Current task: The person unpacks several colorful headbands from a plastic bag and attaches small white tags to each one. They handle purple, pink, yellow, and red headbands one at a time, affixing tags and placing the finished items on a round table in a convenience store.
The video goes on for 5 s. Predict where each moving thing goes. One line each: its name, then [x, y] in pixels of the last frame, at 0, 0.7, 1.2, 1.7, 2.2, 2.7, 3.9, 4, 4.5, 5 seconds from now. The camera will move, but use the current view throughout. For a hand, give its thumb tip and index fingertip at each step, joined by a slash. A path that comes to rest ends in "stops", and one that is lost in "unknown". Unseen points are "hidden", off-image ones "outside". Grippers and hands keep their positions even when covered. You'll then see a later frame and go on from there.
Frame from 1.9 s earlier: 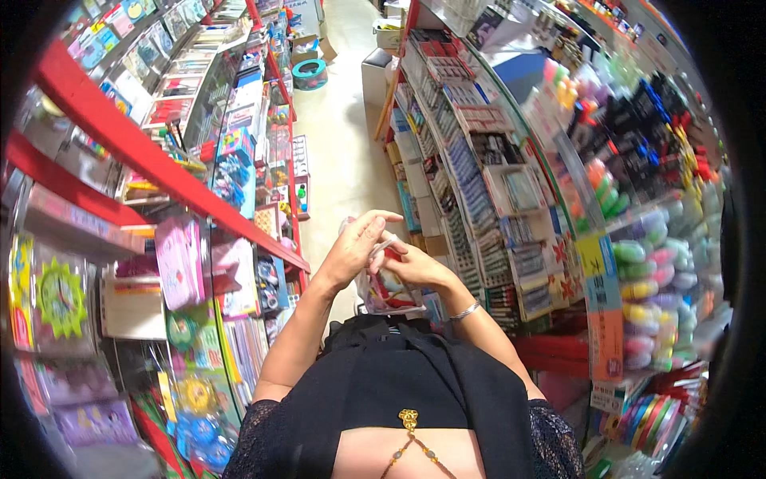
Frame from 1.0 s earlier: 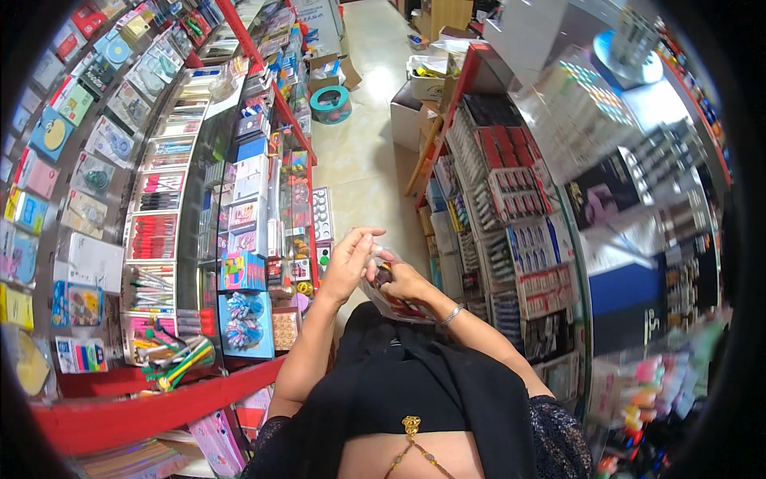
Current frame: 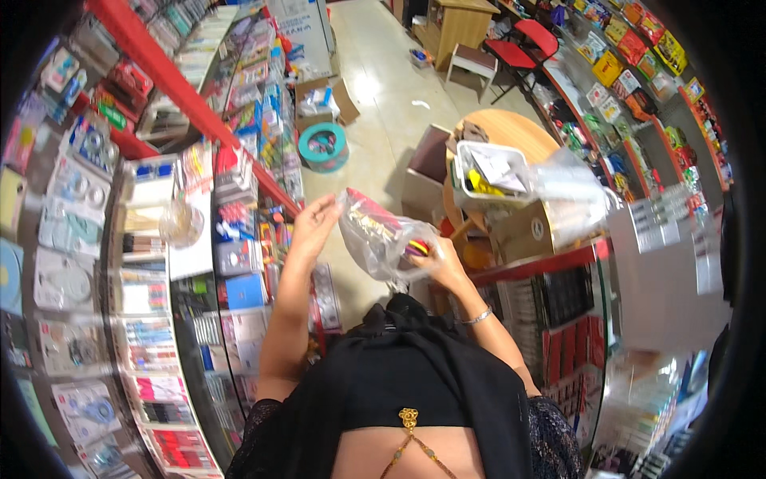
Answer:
clear plastic bag: [378, 239] [364, 111] [373, 63] [384, 32] [430, 17] [456, 16] [528, 32] [531, 32] [535, 37] [539, 29]
bunch of colorful headbands: [390, 232] [392, 108] [397, 46] [404, 38] [445, 27] [469, 22] [517, 39] [519, 41] [521, 44] [517, 32]
left hand: [338, 206]/[336, 197] [319, 86]/[323, 87] [341, 63]/[342, 67] [392, 11]/[390, 10] outside [473, 11]/[471, 12] [500, 29]/[499, 29] [503, 27]/[502, 28] [499, 31]/[504, 34] [517, 26]/[514, 26]
right hand: [409, 255]/[410, 242] [408, 124]/[408, 115] [401, 60]/[403, 55] [407, 50]/[408, 46] [446, 38]/[448, 34] [464, 28]/[469, 27] [517, 40]/[514, 42] [522, 42]/[518, 45] [526, 47]/[519, 46] [521, 36]/[511, 34]

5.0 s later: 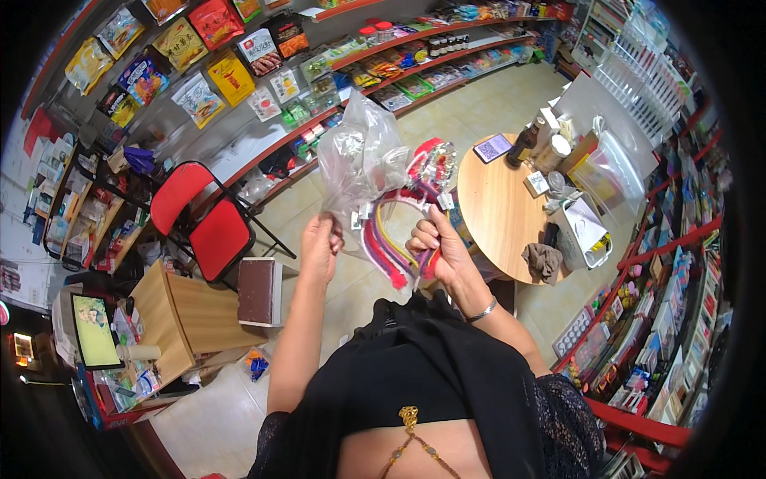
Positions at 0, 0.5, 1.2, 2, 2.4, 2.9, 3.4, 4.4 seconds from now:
clear plastic bag: [360, 162] [352, 172] [343, 219] [366, 226] [353, 227] [368, 225] [390, 264] [478, 223]
bunch of colorful headbands: [409, 213] [410, 211] [405, 223] [441, 202] [440, 204] [448, 203] [473, 205] [447, 143]
left hand: [328, 214]/[332, 222] [380, 223]/[348, 179] [311, 185]/[310, 180] [317, 208]/[328, 209] [306, 190]/[314, 198] [344, 208]/[349, 197] [364, 245]/[374, 237] [434, 178]/[448, 183]
right hand: [436, 205]/[438, 227] [425, 217]/[428, 220] [428, 246]/[426, 225] [463, 224]/[466, 208] [462, 224]/[465, 214] [469, 226]/[473, 219] [498, 215]/[494, 224] [440, 167]/[447, 152]

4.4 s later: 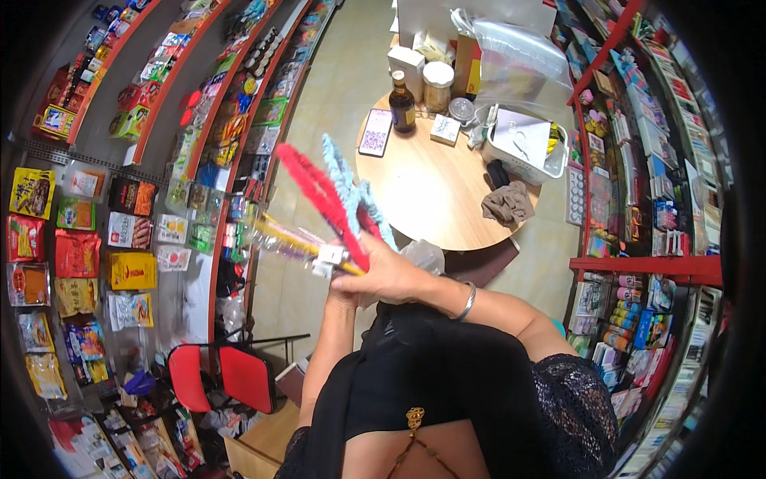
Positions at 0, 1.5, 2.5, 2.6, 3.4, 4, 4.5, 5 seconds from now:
clear plastic bag: [419, 257] [309, 257] [311, 275] [310, 276] [317, 273] [293, 299] [287, 278] [283, 258]
bunch of colorful headbands: [326, 222] [234, 248] [250, 261] [249, 263] [264, 247] [253, 257] [261, 251] [270, 220]
purple headband with silver tinsel ears: hidden hidden hidden hidden [246, 318] [238, 329] [246, 307] [256, 269]
brown cloth: [507, 204] [506, 207] [453, 195] [451, 190] [471, 262] [396, 183] [473, 239] [484, 215]
left hand: [344, 259]/[362, 238] [269, 244]/[264, 240] [257, 261]/[266, 271] [256, 267]/[264, 277] [263, 249]/[274, 253] [251, 260]/[262, 265] [258, 259]/[267, 262] [266, 229]/[273, 235]
right hand: [336, 285]/[332, 245] [509, 205]/[523, 200] [444, 195]/[469, 179] [440, 190]/[465, 174] [481, 275]/[469, 260] [393, 190]/[390, 171] [483, 247]/[478, 242] [390, 242]/[387, 221]

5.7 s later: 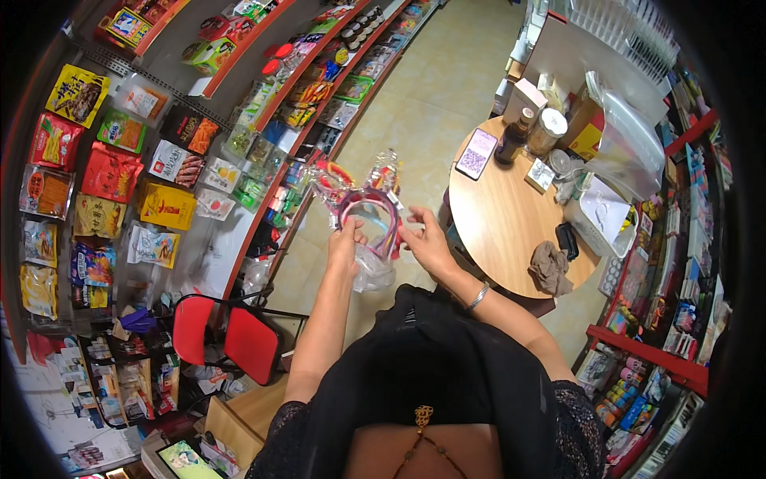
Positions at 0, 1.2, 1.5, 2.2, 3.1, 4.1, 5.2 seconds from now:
clear plastic bag: [372, 266] [417, 267] [464, 271] [524, 303] [553, 263] [537, 246] [558, 238]
bunch of colorful headbands: [363, 206] [359, 213] [340, 217] [551, 217] [579, 170] [531, 174] [531, 184]
purple headband with silver tinsel ears: [361, 195] [343, 189] [339, 190] [448, 176] [520, 205] [494, 198] [494, 197]
left hand: [350, 214]/[360, 223] [341, 206]/[351, 205] [336, 204]/[341, 206] [424, 197]/[434, 212] [501, 199]/[499, 215] [476, 193]/[480, 173] [472, 184]/[472, 176]
right hand: [399, 228]/[410, 213] [439, 267]/[438, 262] [483, 268]/[480, 262] [517, 282]/[512, 276] [535, 287]/[546, 283] [515, 266]/[529, 265] [494, 232]/[503, 229]

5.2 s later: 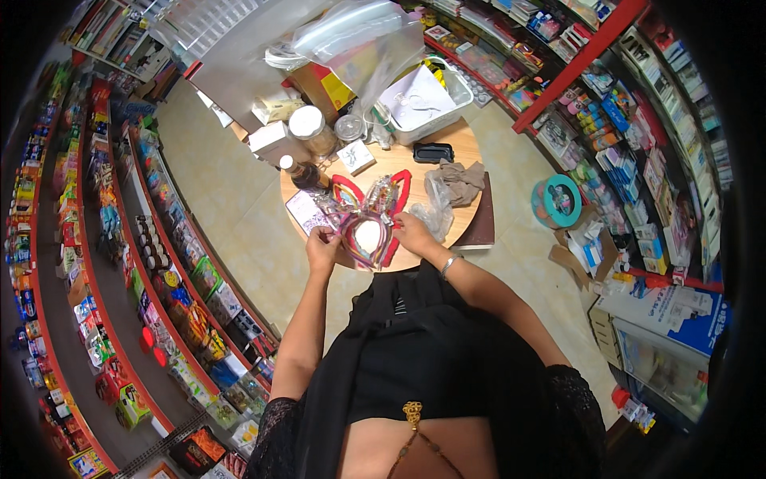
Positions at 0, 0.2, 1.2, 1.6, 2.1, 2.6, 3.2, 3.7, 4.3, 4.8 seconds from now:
purple headband with silver tinsel ears: [359, 216] [358, 216] [356, 211] [359, 207] [362, 209] [365, 211] [355, 205] [360, 203] [367, 201] [357, 205]
left hand: [338, 235]/[331, 232] [343, 237]/[335, 231] [334, 218]/[340, 220] [327, 211]/[330, 218] [330, 218]/[331, 227] [337, 220]/[337, 225] [386, 223]/[390, 222] [383, 223]/[395, 211] [360, 221]/[387, 211] [342, 225]/[373, 210]
right hand: [394, 230]/[394, 218] [388, 227]/[391, 213] [392, 218]/[395, 206] [405, 221]/[400, 209] [412, 219]/[411, 216] [417, 219]/[419, 216] [400, 221]/[405, 217] [400, 221]/[404, 219] [425, 203]/[426, 196] [416, 212]/[406, 214]

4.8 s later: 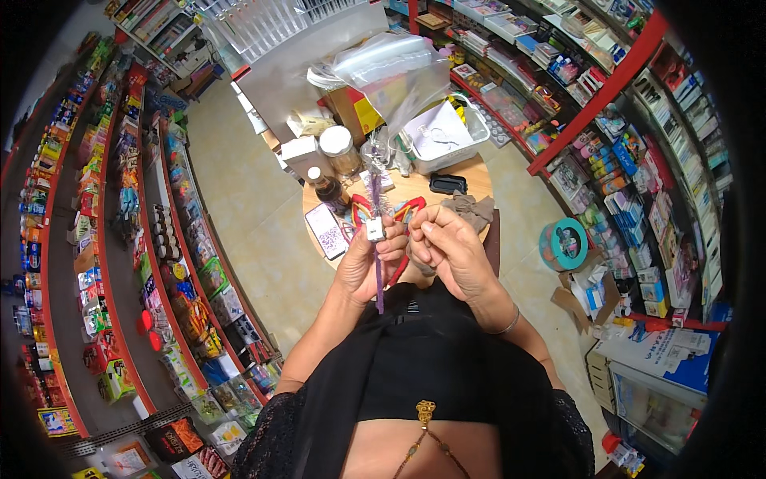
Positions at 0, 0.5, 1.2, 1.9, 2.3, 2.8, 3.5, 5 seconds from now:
purple headband with silver tinsel ears: [376, 213] [383, 216] [359, 225] [374, 228] [380, 221] [378, 204] [374, 203] [388, 207]
left hand: [360, 228]/[389, 219] [367, 238]/[394, 226] [340, 262]/[363, 260] [366, 261]/[385, 251] [373, 252]/[392, 241] [380, 240]/[399, 227] [378, 241]/[388, 226] [383, 252]/[388, 234]
right hand: [426, 223]/[417, 225] [421, 235]/[413, 235] [390, 273]/[392, 258] [400, 262]/[394, 262] [404, 255]/[397, 254] [405, 246]/[404, 242] [398, 251]/[401, 234] [404, 258]/[408, 251]

